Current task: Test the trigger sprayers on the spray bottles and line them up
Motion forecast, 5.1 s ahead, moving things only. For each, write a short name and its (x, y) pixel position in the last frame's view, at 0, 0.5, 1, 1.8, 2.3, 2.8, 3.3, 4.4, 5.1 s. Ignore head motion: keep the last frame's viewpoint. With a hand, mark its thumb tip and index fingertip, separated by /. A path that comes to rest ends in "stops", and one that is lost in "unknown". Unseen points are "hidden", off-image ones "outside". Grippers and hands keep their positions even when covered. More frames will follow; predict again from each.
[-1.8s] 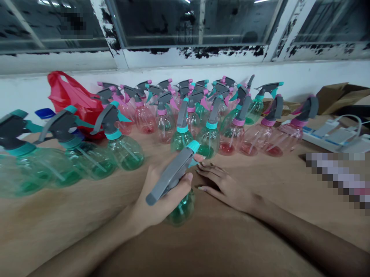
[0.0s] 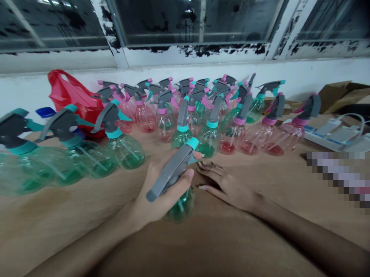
left hand: (190, 169)/(198, 155) (190, 171)/(198, 154) (191, 170)/(198, 158) (191, 170)/(195, 172) (190, 167)/(196, 154) stops

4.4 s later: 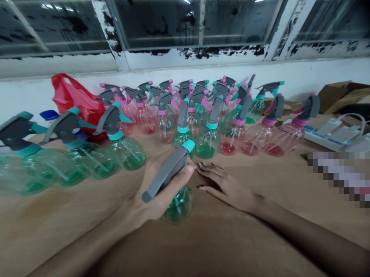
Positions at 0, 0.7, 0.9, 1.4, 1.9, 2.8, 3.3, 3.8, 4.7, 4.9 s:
green spray bottle with grey and teal trigger: hidden (175, 188) (175, 186) (165, 186) (155, 154) (153, 140) stops
green spray bottle with grey and teal trigger: (183, 133) (183, 133) (183, 133) (183, 133) (183, 133) (183, 133) (183, 133) (181, 139) (179, 183) (169, 217)
right hand: (203, 190)/(197, 170) (203, 197)/(198, 178) (192, 214)/(192, 176) (162, 211)/(169, 174) (152, 169)/(160, 145) (150, 152)/(157, 132) (162, 160)/(165, 139) (181, 147)/(191, 130) (173, 189)/(192, 169) (155, 239)/(182, 190)

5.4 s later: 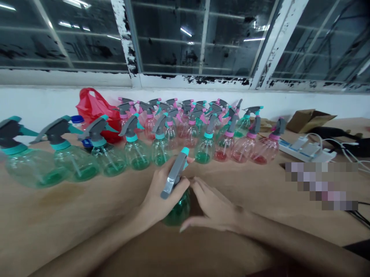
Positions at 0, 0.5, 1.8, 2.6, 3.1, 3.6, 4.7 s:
green spray bottle with grey and teal trigger: (177, 192) (175, 179) stops
left hand: (185, 179)/(193, 162) (181, 170)/(192, 161) stops
right hand: (180, 231)/(180, 185) (202, 196)/(196, 175) unknown

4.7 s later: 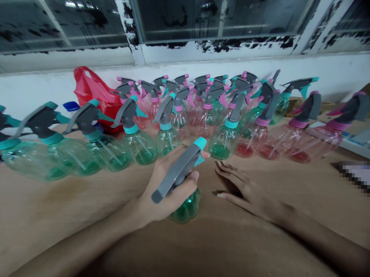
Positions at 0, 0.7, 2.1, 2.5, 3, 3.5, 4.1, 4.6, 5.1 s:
left hand: (194, 176)/(207, 159) (195, 176)/(208, 158) (195, 174)/(207, 158) (196, 173)/(208, 155) (195, 173)/(207, 158) (194, 173)/(205, 162) (195, 175)/(205, 171) (197, 171)/(207, 159) (197, 170)/(208, 155)

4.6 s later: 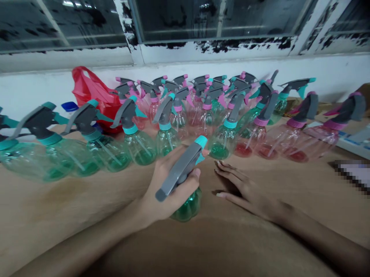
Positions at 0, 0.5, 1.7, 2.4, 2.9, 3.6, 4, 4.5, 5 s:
green spray bottle with grey and teal trigger: (184, 189) (184, 188) (183, 189) (182, 188) (183, 187) (185, 183) (196, 155) (196, 138) (196, 135)
left hand: (196, 171)/(206, 159) (196, 170)/(208, 155) (196, 173)/(204, 167) (196, 169)/(201, 156) (195, 171)/(201, 157) (199, 174)/(194, 148) (177, 180)/(181, 153) (194, 215)/(195, 186) (214, 215)/(215, 191)

